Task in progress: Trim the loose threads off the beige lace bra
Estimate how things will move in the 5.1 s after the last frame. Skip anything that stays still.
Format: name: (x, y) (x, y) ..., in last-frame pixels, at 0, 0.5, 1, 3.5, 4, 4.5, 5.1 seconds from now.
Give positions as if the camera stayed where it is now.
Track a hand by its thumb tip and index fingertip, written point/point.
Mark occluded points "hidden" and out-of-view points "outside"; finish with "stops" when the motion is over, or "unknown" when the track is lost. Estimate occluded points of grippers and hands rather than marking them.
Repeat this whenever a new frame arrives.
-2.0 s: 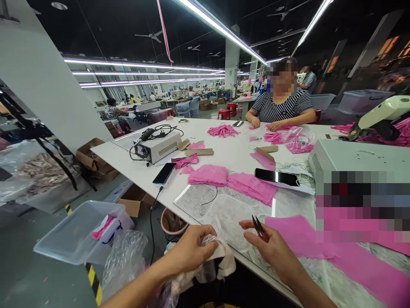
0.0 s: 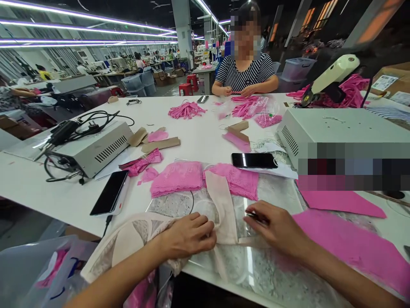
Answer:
beige lace bra: (173, 235) (174, 240) (220, 246) (338, 217) (316, 219) (302, 246) (295, 235)
black thread snips: (256, 216) (232, 206) (244, 188) (381, 210) (351, 195) (359, 185) (234, 214)
left hand: (210, 236)/(213, 238) (214, 238)/(218, 236) (235, 217)/(232, 215) (195, 194)/(191, 192) (184, 225)/(187, 216) (206, 248)/(219, 239) (227, 257)/(232, 251)
right hand: (247, 217)/(250, 219) (231, 208)/(236, 213) (237, 186)/(243, 193) (345, 217)/(358, 225) (334, 203)/(345, 214) (324, 193)/(316, 188) (232, 226)/(237, 228)

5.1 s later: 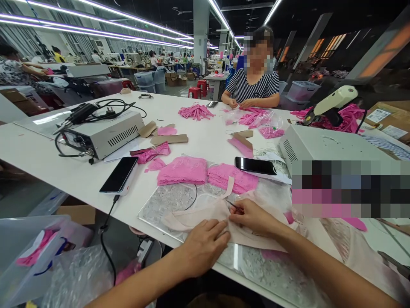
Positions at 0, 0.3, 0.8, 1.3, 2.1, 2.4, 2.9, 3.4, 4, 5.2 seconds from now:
black thread snips: (234, 207) (244, 204) (251, 209) (256, 232) (257, 236) (252, 232) (244, 220) (245, 219) (242, 239) (246, 242)
left hand: (225, 243)/(229, 239) (222, 232)/(228, 227) (221, 233)/(233, 225) (221, 237)/(234, 223) (230, 245)/(239, 234) (230, 246)/(238, 233) (227, 244)/(235, 234) (217, 241)/(230, 229) (222, 222)/(226, 214) (191, 211)/(197, 205)
right hand: (232, 218)/(236, 220) (234, 213)/(243, 215) (240, 217)/(239, 215) (248, 232)/(240, 229) (257, 234)/(246, 232) (249, 230)/(249, 236) (236, 221)/(243, 230) (238, 220)/(246, 228) (251, 237)/(234, 233) (256, 237)/(237, 233)

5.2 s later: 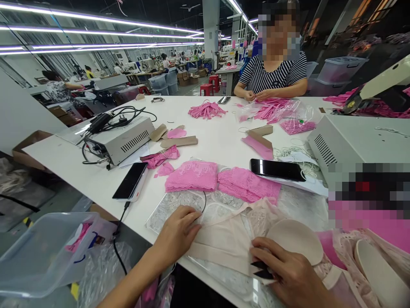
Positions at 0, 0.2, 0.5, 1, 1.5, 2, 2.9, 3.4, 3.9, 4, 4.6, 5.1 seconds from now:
beige lace bra: (317, 267) (318, 268) (320, 269) (324, 273) (327, 271) (329, 272) (330, 275) (333, 277) (333, 273) (334, 274) (332, 275) (335, 281)
black thread snips: (263, 270) (264, 271) (264, 270) (265, 271) (271, 275) (278, 270) (277, 281) (283, 269) (285, 278) (284, 278) (278, 271) (262, 217)
left hand: (198, 224)/(204, 217) (199, 239)/(205, 230) (188, 241)/(193, 233) (205, 257)/(215, 251) (246, 266)/(250, 247) (244, 262)/(249, 246) (240, 264)/(248, 244) (239, 264)/(248, 243) (237, 264)/(246, 243) (237, 264)/(245, 243) (237, 266)/(246, 244) (237, 265)/(249, 244)
right hand: (278, 265)/(252, 257) (277, 265)/(252, 258) (280, 268)/(255, 262) (279, 267)/(255, 262) (287, 273)/(261, 265) (290, 269)/(267, 265) (293, 273)/(260, 261) (280, 262)/(266, 265) (290, 268)/(270, 264) (296, 270)/(270, 264) (282, 271)/(258, 263) (254, 224)/(243, 214)

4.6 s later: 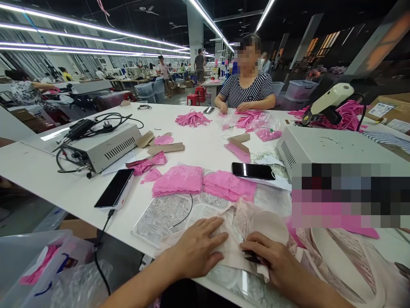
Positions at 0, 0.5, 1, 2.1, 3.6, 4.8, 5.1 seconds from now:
beige lace bra: (293, 252) (294, 255) (289, 251) (296, 250) (282, 244) (279, 246) (281, 249)
black thread snips: (254, 258) (240, 212) (229, 201) (265, 233) (238, 237) (238, 235) (239, 241)
left hand: (221, 259)/(229, 238) (221, 257)/(231, 237) (220, 256)/(230, 243) (235, 252)/(240, 248) (221, 249)/(227, 242) (218, 250)/(224, 236) (216, 250)/(224, 232)
right hand: (258, 256)/(239, 253) (234, 219)/(225, 210) (230, 204)/(226, 202) (254, 230)/(251, 237) (230, 240)/(231, 246) (234, 236)/(242, 246) (239, 242)/(230, 239)

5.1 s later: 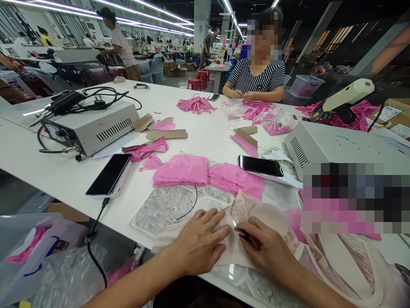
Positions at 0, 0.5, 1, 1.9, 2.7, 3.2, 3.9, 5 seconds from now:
beige lace bra: (296, 250) (296, 246) (298, 247) (297, 243) (298, 243) (298, 245) (293, 251) (307, 259)
black thread snips: (247, 237) (246, 258) (249, 262) (254, 267) (254, 265) (256, 262) (255, 267) (254, 273)
left hand: (224, 247)/(232, 228) (224, 248)/(228, 227) (232, 244)/(231, 240) (227, 236)/(229, 219) (225, 234)/(231, 215) (212, 227)/(222, 222) (174, 258)/(184, 247) (235, 256)/(243, 249)
right hand: (247, 238)/(237, 235) (259, 249)/(235, 238) (262, 253)/(236, 241) (270, 259)/(242, 248) (267, 257)/(243, 243) (269, 253)/(245, 244) (271, 258)/(244, 249) (269, 261)/(244, 253)

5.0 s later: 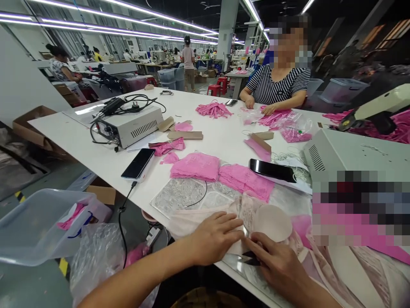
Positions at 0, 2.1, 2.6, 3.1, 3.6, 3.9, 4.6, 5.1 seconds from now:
beige lace bra: (302, 252) (258, 234) (302, 251) (305, 249) stops
black thread snips: (251, 258) hidden (255, 262) (258, 263) (257, 262) (255, 262) stops
left hand: (235, 240)/(243, 237) (186, 200)/(190, 201) (232, 235)/(238, 232) (237, 241)/(242, 233) (236, 250)/(242, 238) (236, 250)/(244, 235) (240, 253)/(247, 232) (237, 252)/(246, 231)

